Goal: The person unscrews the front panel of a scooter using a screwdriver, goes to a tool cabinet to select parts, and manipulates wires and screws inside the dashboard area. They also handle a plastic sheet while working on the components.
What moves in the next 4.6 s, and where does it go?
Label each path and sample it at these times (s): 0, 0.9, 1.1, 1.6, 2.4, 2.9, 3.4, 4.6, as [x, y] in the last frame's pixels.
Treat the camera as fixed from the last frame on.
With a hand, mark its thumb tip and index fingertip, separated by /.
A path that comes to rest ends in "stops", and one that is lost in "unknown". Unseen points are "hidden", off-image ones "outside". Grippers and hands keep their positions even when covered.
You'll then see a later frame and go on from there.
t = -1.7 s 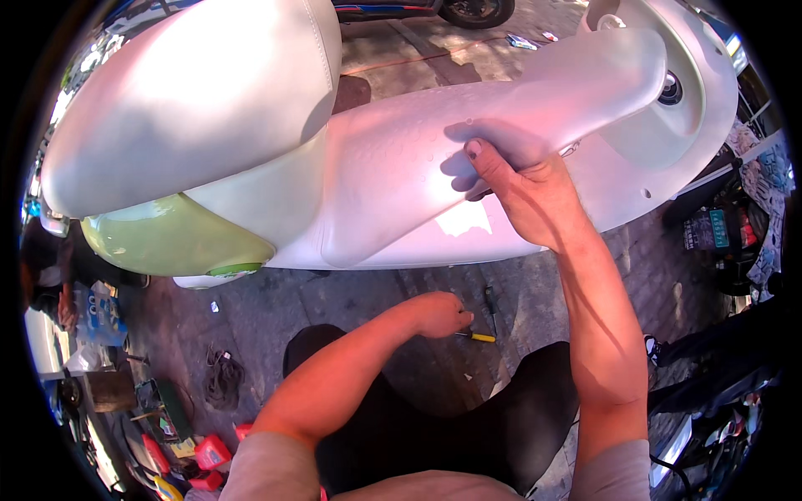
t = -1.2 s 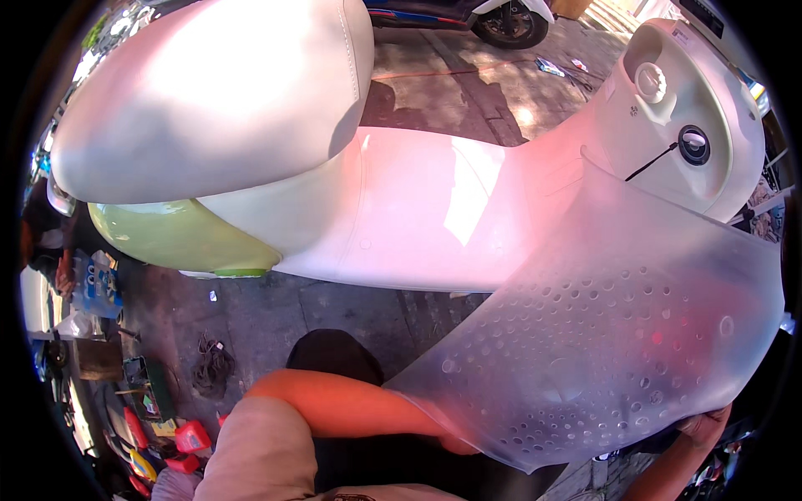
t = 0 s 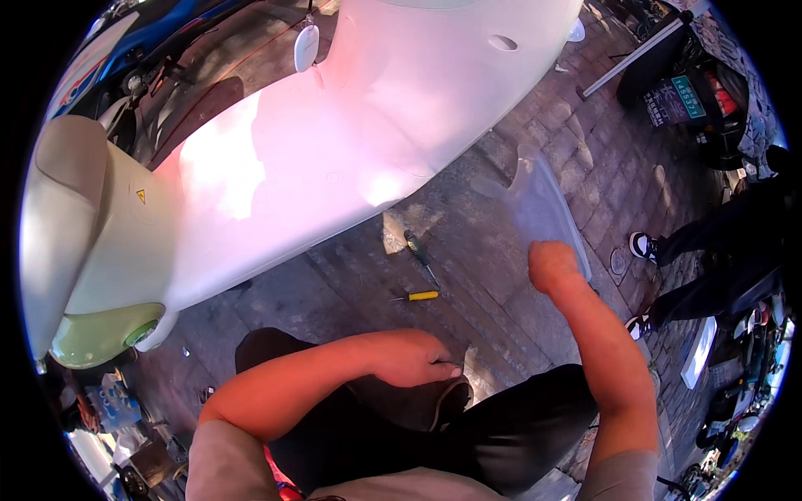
translucent plastic floor mat: [539, 232] [508, 260] stops
small yellow-handled screwdriver: [417, 296] [417, 296] [417, 296] [417, 296] [410, 299] [361, 174] [359, 177] [356, 171]
left hand: [459, 372]/[439, 371] [501, 281]/[502, 277] [502, 284]/[505, 278] [330, 187]/[325, 186] [310, 178]/[311, 180] [308, 173]/[311, 176] [297, 173]/[299, 175] [308, 175]/[321, 163]
right hand: [541, 262]/[540, 259] [413, 417]/[401, 407] [414, 411]/[405, 398] [423, 367]/[429, 355] [415, 304]/[413, 290] [380, 184]/[379, 175] [379, 187]/[375, 179] [382, 180]/[369, 172]

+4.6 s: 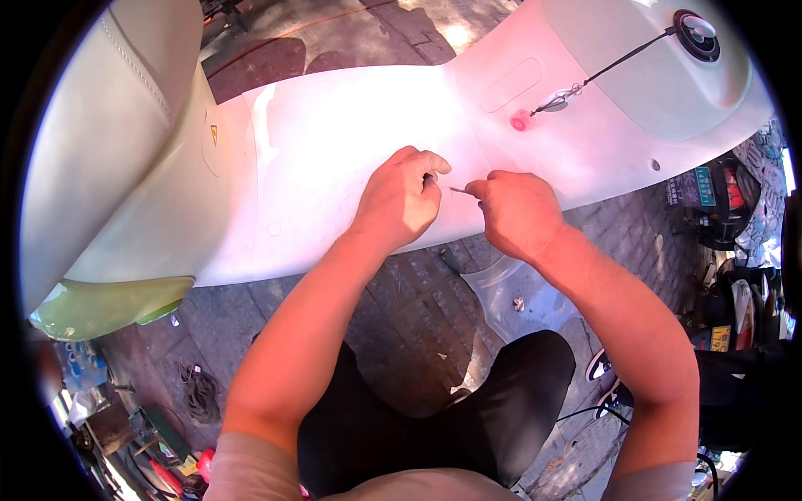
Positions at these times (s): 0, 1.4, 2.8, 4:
small yellow-handled screwdriver: [472, 193] [472, 199] [473, 208] [314, 227]
left hand: [427, 181]/[440, 173] [430, 186]/[452, 185] [439, 197]/[450, 192] [331, 255]/[337, 253]
right hand: [497, 210]/[481, 197] [493, 222]/[487, 214] [486, 222]/[471, 205] [332, 242]/[321, 222]

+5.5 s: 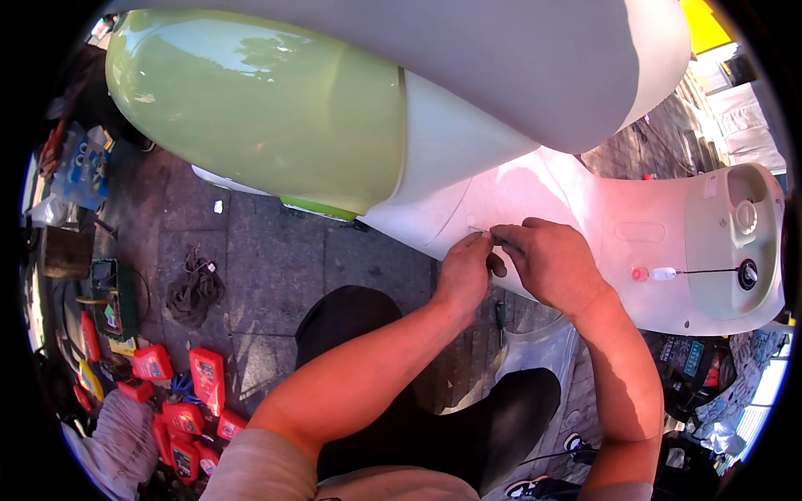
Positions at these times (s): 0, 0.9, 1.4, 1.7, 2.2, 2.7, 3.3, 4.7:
small yellow-handled screwdriver: [499, 239] [503, 246] [495, 246] [485, 247] [472, 232] [519, 226] stops
left hand: [487, 235]/[501, 249] [493, 244]/[501, 261] [475, 242]/[475, 222] [459, 224]/[461, 212] [439, 199]/[440, 194] [502, 196]/[500, 208] [505, 187]/[509, 195] [510, 198]/[516, 201]
right hand: [514, 249]/[505, 235] [521, 268]/[510, 240] [510, 272]/[501, 243] [498, 274]/[490, 245] [478, 254]/[476, 227] [518, 231]/[521, 215] stops

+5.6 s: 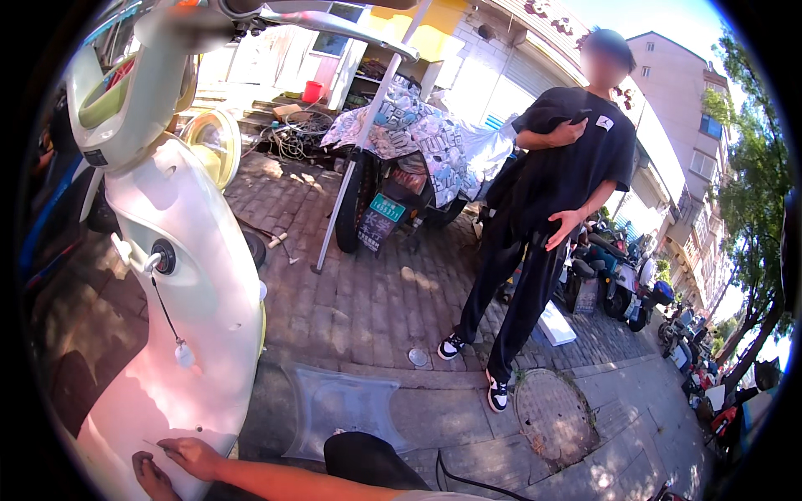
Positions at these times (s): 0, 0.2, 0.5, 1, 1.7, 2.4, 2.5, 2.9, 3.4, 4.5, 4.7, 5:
small yellow-handled screwdriver: [165, 447] [161, 448] [162, 449] [162, 449] [163, 448] [162, 447] [163, 448] [162, 448] [165, 447] [169, 449] [170, 446] [153, 375]
left hand: [142, 458]/[146, 454] [140, 458]/[143, 454] [142, 459]/[144, 454] [142, 459]/[144, 454] [141, 458]/[144, 454] [141, 458]/[144, 454] [142, 458]/[145, 454] [142, 458]/[145, 454] [143, 458]/[145, 453] [151, 461]/[156, 458] [150, 461]/[153, 457] [129, 409]/[134, 403]
right hand: [168, 453]/[159, 442] [167, 455]/[158, 444] [168, 454]/[158, 442] [168, 454]/[158, 443] [166, 454]/[158, 442] [166, 454]/[158, 443] [167, 453]/[159, 442] [168, 454]/[158, 443] [168, 454]/[157, 442] [172, 455]/[164, 445] [172, 455]/[166, 447] [153, 378]/[158, 375]

